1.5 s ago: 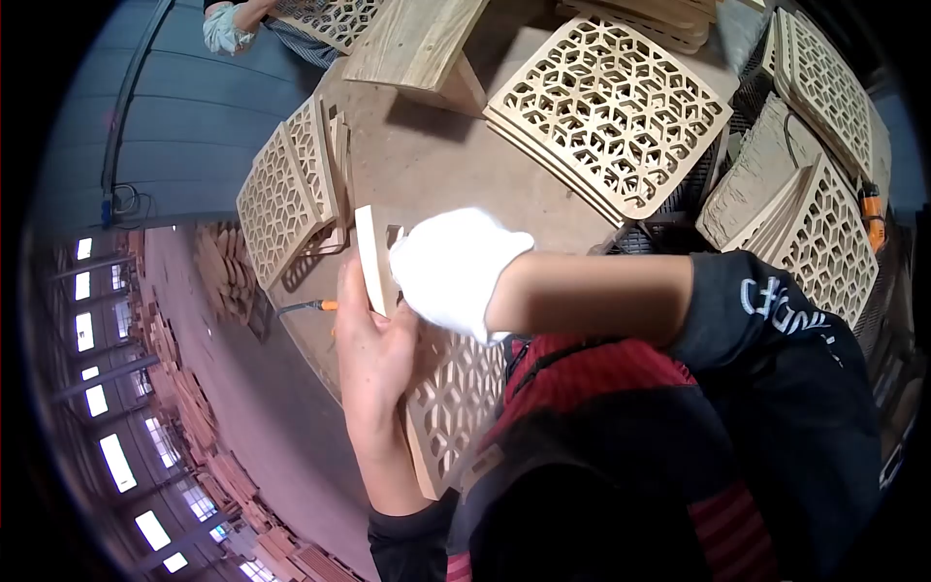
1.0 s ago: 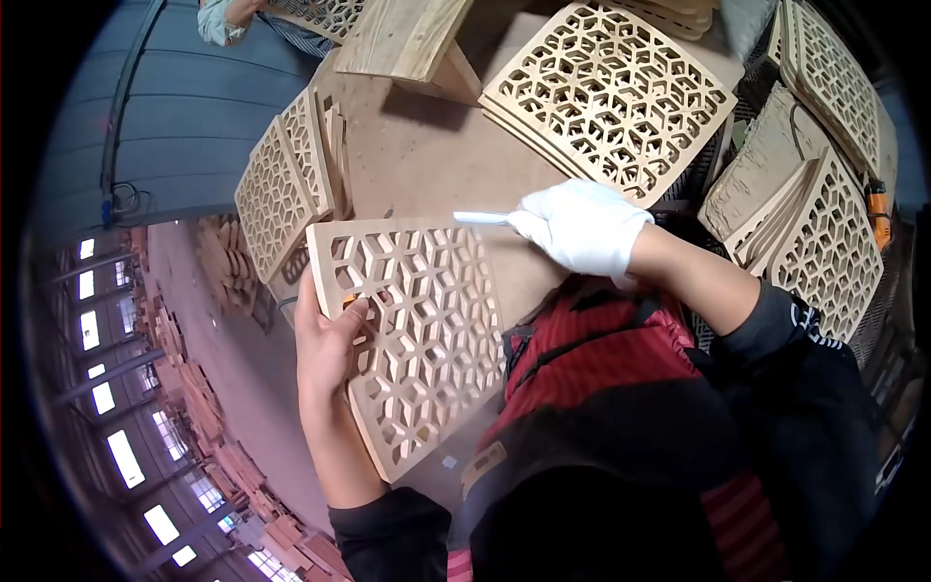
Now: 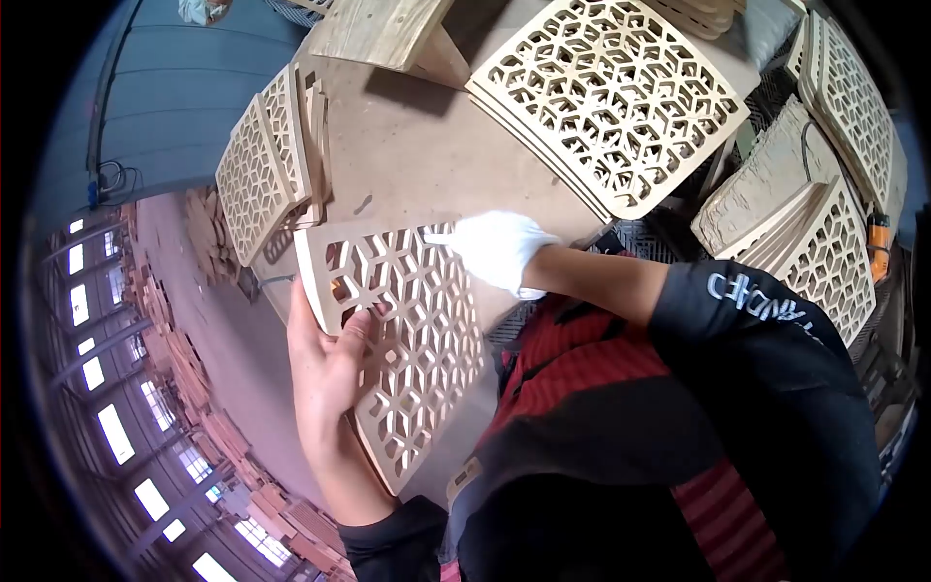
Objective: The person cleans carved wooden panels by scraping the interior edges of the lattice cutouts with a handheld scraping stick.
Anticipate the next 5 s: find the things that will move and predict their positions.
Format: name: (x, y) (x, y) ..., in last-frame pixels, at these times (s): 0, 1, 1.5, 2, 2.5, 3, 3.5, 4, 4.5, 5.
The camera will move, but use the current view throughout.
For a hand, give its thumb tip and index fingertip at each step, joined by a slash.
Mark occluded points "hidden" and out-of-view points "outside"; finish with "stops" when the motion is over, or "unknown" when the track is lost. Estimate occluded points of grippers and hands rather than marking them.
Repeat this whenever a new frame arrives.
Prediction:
carved wooden lattice panel: (404, 332) (402, 323) (418, 312) (407, 314) (407, 318) (410, 312) (417, 310) stops
white-tipped scraping stick: (444, 239) (437, 232) (445, 232) (514, 224) (461, 228) (544, 211) (453, 229) (461, 230) (542, 212) (464, 222)
left hand: (358, 314)/(332, 261) (367, 313)/(328, 257) (371, 311)/(337, 258) (346, 309)/(313, 259) (347, 311)/(312, 265) (360, 307)/(318, 252) (362, 307)/(327, 256) stops
right hand: (454, 246)/(447, 245) (461, 244)/(443, 243) (465, 243)/(449, 239) (532, 235)/(533, 236) (478, 234)/(483, 235) (474, 229)/(468, 230) (474, 235)/(473, 236) (476, 241)/(471, 238) (475, 235)/(473, 237) (466, 226)/(476, 229)

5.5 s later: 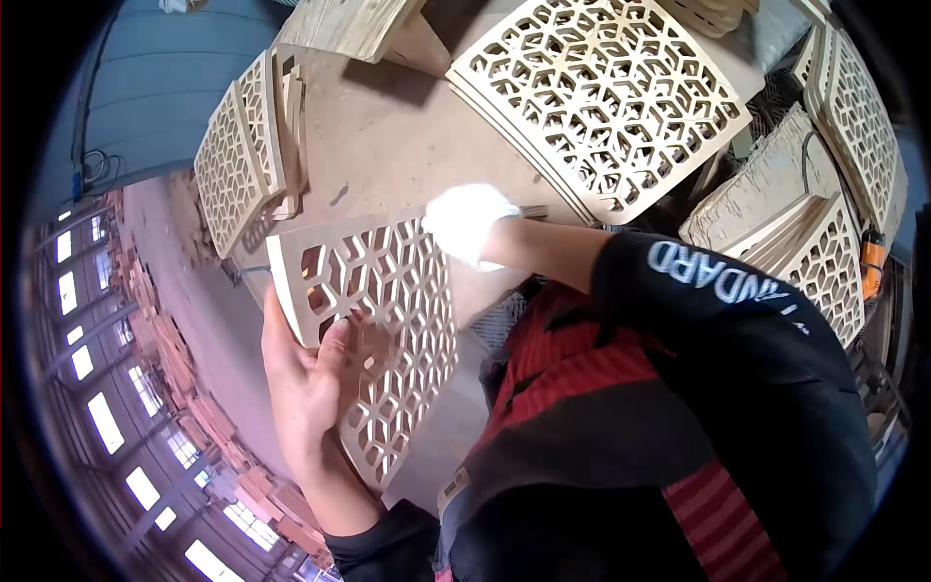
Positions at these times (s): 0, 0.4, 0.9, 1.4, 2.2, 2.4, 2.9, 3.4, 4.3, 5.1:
carved wooden lattice panel: (384, 323) (374, 321) (357, 322) (363, 329) (343, 312) (347, 311) (339, 369) (358, 359) (359, 328) (344, 303)
white-tipped scraping stick: (529, 212) (493, 235) (469, 230) (452, 222) (437, 219) (434, 218) (465, 295) (494, 297) (481, 290) (458, 278)
left hand: (339, 320)/(303, 266) (322, 317)/(289, 271) (289, 321)/(261, 301) (308, 327)/(255, 306) (304, 453)/(281, 402) (319, 437)/(299, 405) (241, 399)/(252, 387) (333, 408)/(258, 364) (328, 382)/(254, 338) (299, 347)/(249, 298)
right hand: (440, 229)/(453, 232) (521, 249)/(521, 245) (487, 241)/(490, 239) (465, 228)/(456, 225) (447, 223)/(461, 228) (445, 224)/(457, 227) (488, 295)/(492, 293) (515, 296)/(519, 296) (490, 292)/(492, 294) (472, 280)/(476, 277)

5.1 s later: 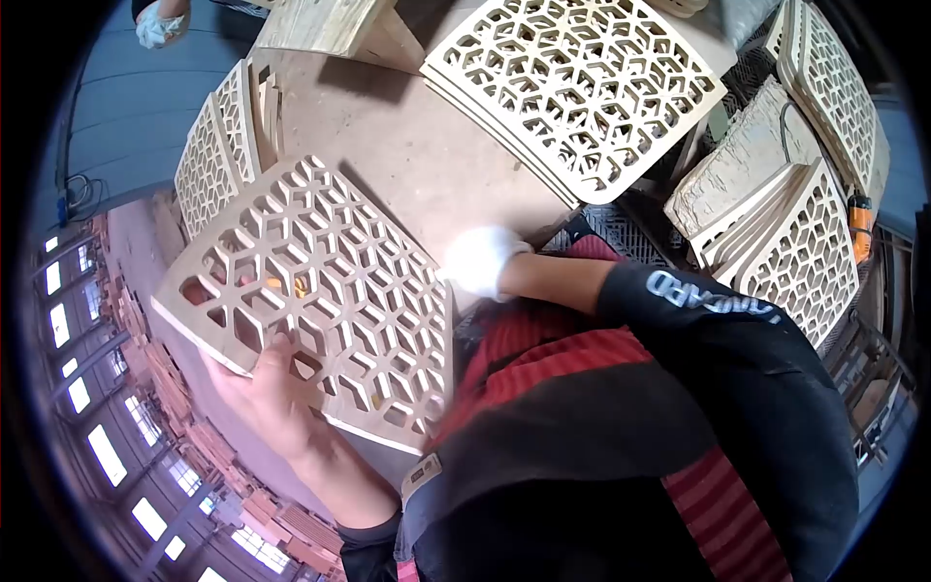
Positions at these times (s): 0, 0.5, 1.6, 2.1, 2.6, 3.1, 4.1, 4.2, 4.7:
carved wooden lattice panel: (323, 294) (316, 270) (323, 248) (324, 239) (312, 259) (310, 259) (310, 247) (311, 242) (310, 234)
white-tipped scraping stick: (442, 274) (435, 268) (449, 277) (430, 285) (429, 282) (417, 290) (421, 288) stops
left hand: (277, 340)/(226, 294) (230, 248)/(219, 210) (242, 202)/(240, 158) (258, 186)/(255, 133) (218, 280)/(245, 250) (363, 319)/(331, 313) (365, 312)/(337, 305) stops
right hand: (457, 274)/(460, 271) (444, 267)/(460, 267) (465, 276)/(468, 280) (457, 278)/(463, 280) (448, 286)/(433, 284) (429, 300)/(428, 295) (423, 287)/(429, 285) stops

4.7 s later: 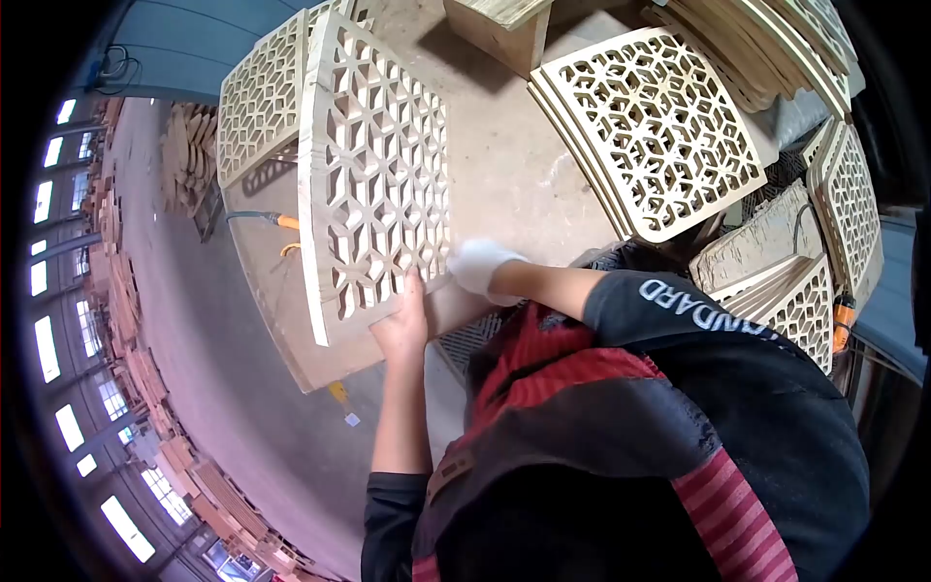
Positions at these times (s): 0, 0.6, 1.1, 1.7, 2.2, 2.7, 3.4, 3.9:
carved wooden lattice panel: (381, 178) (386, 173) (383, 170) (388, 168) (370, 173) (365, 262) (386, 310) (400, 307)
white-tipped scraping stick: (458, 265) (457, 258) (443, 259) (449, 255) (537, 257) (582, 183) (553, 182) (562, 173)
left hand: (413, 271)/(382, 259) (415, 267)/(383, 256) (408, 266)/(379, 256) (405, 263)/(377, 251) (385, 271)/(344, 251) (331, 351)/(326, 325) (319, 379)/(326, 353) (317, 361)/(332, 340)
right hand: (457, 268)/(459, 271) (465, 263)/(469, 266) (451, 268)/(452, 270) (476, 265)/(459, 261) (545, 277)/(544, 291) (574, 193)/(571, 199) (556, 173)/(548, 196) (569, 178)/(567, 204)

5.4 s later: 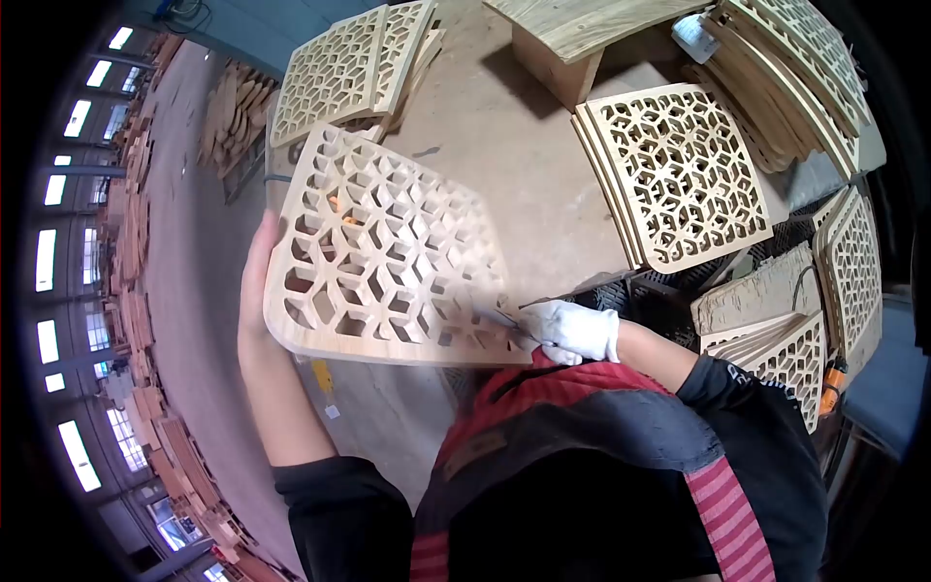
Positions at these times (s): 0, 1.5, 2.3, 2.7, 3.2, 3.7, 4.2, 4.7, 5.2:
carved wooden lattice panel: (386, 259) (410, 215) (482, 168) (470, 165) (480, 173) (451, 190) (443, 213) (448, 226) (442, 227)
white-tipped scraping stick: (509, 322) (458, 234) (482, 214) (477, 222) (509, 225) (578, 205) (514, 245) (492, 271) (605, 265)
left hand: (265, 212)/(324, 212) (371, 207)/(361, 164) (479, 191)/(446, 131) (448, 198)/(427, 138) (438, 210)/(429, 143) (393, 230)/(369, 158) (403, 266)/(364, 185) (412, 288)/(369, 213) (401, 286)/(356, 208)
right hand: (520, 331)/(519, 348) (470, 238)/(482, 234) (501, 223)/(510, 233) (519, 246)/(509, 238) (541, 241)/(540, 235) (604, 215)/(617, 223) (560, 247)/(544, 232) (542, 294)/(525, 269) (501, 317)/(478, 276)

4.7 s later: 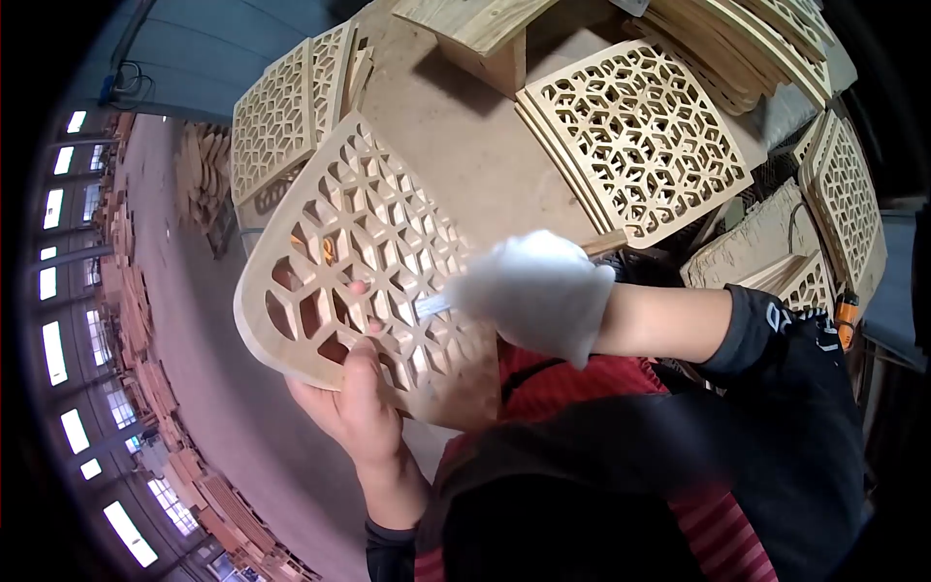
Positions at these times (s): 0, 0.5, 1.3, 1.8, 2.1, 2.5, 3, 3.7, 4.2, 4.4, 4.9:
carved wooden lattice panel: (378, 276) (376, 276) (390, 289) (400, 299) (404, 301) (390, 291) (388, 295) (392, 301) (357, 281) (343, 276) (350, 285)
white-tipped scraping stick: (441, 303) (563, 265) (438, 325) (438, 276) (436, 287) (439, 269) (561, 238) (568, 245) (511, 278) (524, 281) (405, 319)
left hand: (357, 346)/(304, 283) (348, 345)/(294, 279) (364, 372)/(297, 306) (388, 374)/(319, 307) (402, 379)/(341, 316) (390, 366)/(329, 301) (383, 367)/(331, 305) (384, 375)/(326, 311) (332, 390)/(264, 325) (312, 390)/(244, 327) (332, 375)/(274, 309)
right hand: (496, 314)/(474, 292) (467, 339)/(432, 307) (489, 338)/(462, 325) (485, 297)/(476, 278) (481, 312)/(465, 296) (488, 299)/(461, 269) (445, 302)/(430, 281) (457, 301)/(421, 287) (552, 276)/(551, 270) (557, 276)/(556, 269) (458, 325)/(449, 312)

